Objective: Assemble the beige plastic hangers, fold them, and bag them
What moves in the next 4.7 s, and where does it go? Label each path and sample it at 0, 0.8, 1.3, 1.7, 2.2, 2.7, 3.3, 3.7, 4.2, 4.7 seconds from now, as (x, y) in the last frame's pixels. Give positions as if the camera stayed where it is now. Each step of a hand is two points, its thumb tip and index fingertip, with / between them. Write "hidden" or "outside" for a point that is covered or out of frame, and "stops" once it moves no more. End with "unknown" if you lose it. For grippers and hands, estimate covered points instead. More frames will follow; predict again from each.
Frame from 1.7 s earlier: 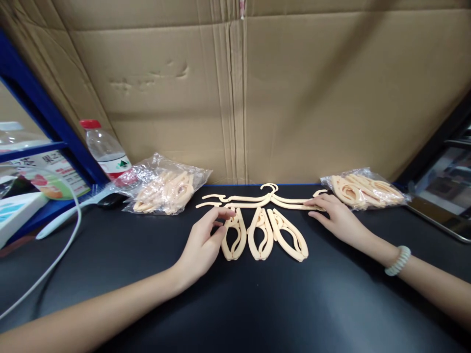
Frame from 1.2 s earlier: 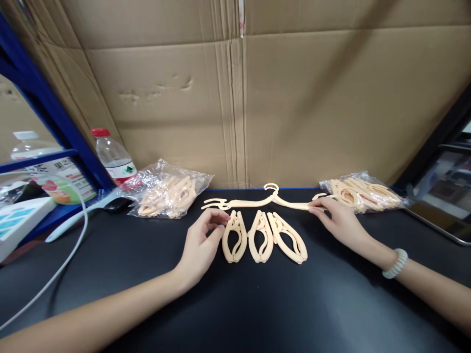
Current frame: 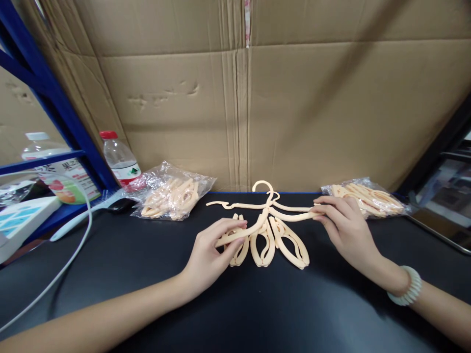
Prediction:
beige folding hanger: (266, 213) (263, 210) (270, 234) (268, 264) (273, 255) (273, 285) (220, 237) (207, 239) (217, 244) (217, 244)
left hand: (241, 238)/(247, 226) (238, 231)/(241, 224) (236, 214)/(228, 206) (261, 242)/(252, 244) (262, 246)/(261, 248) (269, 258)/(260, 248) (228, 212)/(224, 204) (218, 221)/(215, 216) (224, 218)/(223, 213) (223, 211)/(221, 210)
right hand: (319, 213)/(311, 213) (313, 220)/(305, 219) (316, 214)/(314, 204) (303, 268)/(284, 239) (297, 286)/(274, 254) (297, 323)/(279, 310) (306, 236)/(300, 248) (309, 229)/(307, 243) (314, 210)/(309, 205) (309, 216)/(309, 221)

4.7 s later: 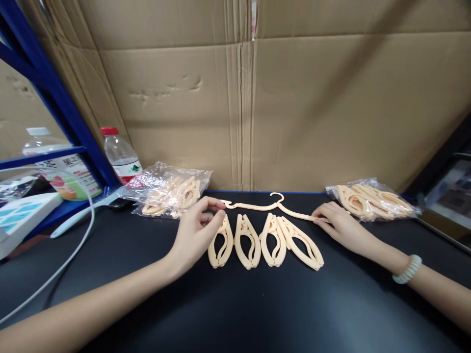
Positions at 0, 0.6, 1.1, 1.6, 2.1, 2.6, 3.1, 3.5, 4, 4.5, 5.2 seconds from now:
beige folding hanger: (277, 205) (276, 190) (272, 208) (271, 205) (269, 206) (270, 207) (278, 257) (276, 259) (277, 263) (283, 285) (280, 295)
left hand: (226, 211)/(224, 210) (231, 212)/(215, 188) (242, 227)/(244, 218) (240, 225)/(240, 219) (241, 225)/(240, 220) (235, 212)/(225, 206) (271, 258)/(257, 255) (263, 247)/(266, 240) (268, 258)/(278, 257) (276, 266)/(269, 278) (276, 267)/(264, 281)
right hand: (314, 217)/(314, 222) (324, 213)/(320, 211) (326, 213)/(320, 210) (341, 210)/(325, 210) (324, 220)/(314, 221) (324, 216)/(321, 207) (305, 260)/(293, 256) (304, 288)/(281, 267) (301, 296)/(279, 268) (308, 324)/(283, 294) (303, 319)/(273, 280)

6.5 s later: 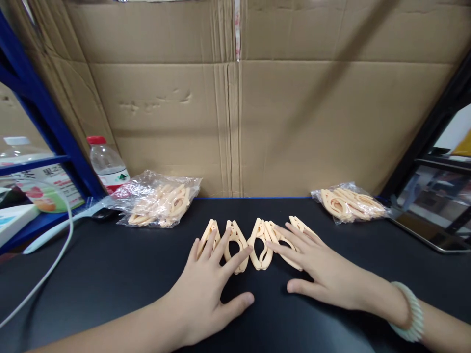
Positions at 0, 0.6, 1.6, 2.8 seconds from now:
beige folding hanger: (208, 241) (218, 210) stops
beige folding hanger: (305, 233) (295, 211) stops
beige folding hanger: (235, 246) (236, 212) (239, 209) (239, 209)
beige folding hanger: (260, 244) (256, 212) (256, 208) (256, 208)
beige folding hanger: (286, 245) (274, 212) stops
clear plastic bag: (155, 194) (155, 194) (156, 190) (264, 268)
left hand: (249, 295)/(252, 247) (252, 243)/(252, 217) (183, 212)/(187, 190) (248, 341)/(259, 301)
right hand: (288, 286)/(270, 243) (265, 234)/(259, 215) (279, 245)/(274, 249) (279, 288)/(265, 260)

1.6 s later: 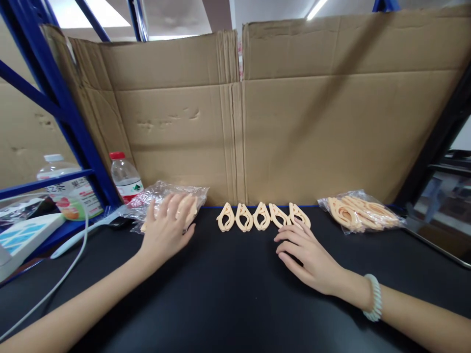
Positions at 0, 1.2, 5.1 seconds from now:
beige folding hanger: (299, 217) (299, 217) (276, 312)
clear plastic bag: (168, 201) (266, 279) (266, 285)
left hand: (191, 222)/(195, 200) outside/(264, 314) (243, 327)/(273, 278)
right hand: (284, 256)/(279, 260) (284, 301)/(270, 272) outside

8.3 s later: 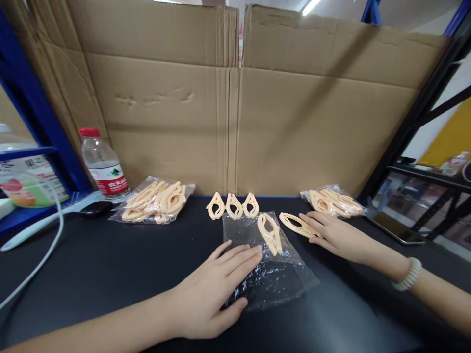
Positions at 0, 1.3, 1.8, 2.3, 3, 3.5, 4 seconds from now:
beige folding hanger: (250, 206) (250, 206) (250, 206) (250, 206) (250, 206) (250, 207) (277, 207)
beige folding hanger: (299, 227) hidden hidden (266, 283) (241, 232) stops

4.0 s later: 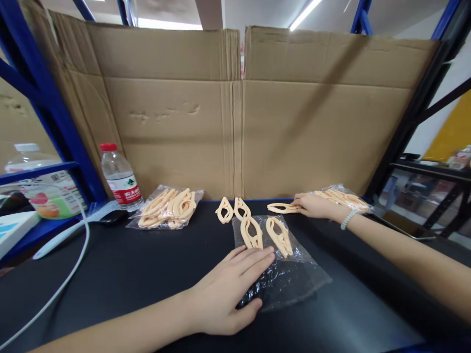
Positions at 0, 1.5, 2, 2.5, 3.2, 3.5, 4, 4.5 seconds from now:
beige folding hanger: (242, 209) (242, 209) (242, 209) (242, 209) (242, 209) (242, 209) (241, 211) (275, 206)
beige folding hanger: (284, 208) (332, 288) (319, 288) (305, 288) (280, 230) stops
left hand: (252, 303)/(278, 259) (256, 293)/(280, 256) (256, 293)/(281, 257) (254, 293)/(278, 250) (252, 299)/(278, 254) (253, 299)/(277, 252) (250, 302)/(276, 252) (250, 303)/(275, 254)
right hand: (295, 208)/(291, 210) outside/(334, 326) unknown

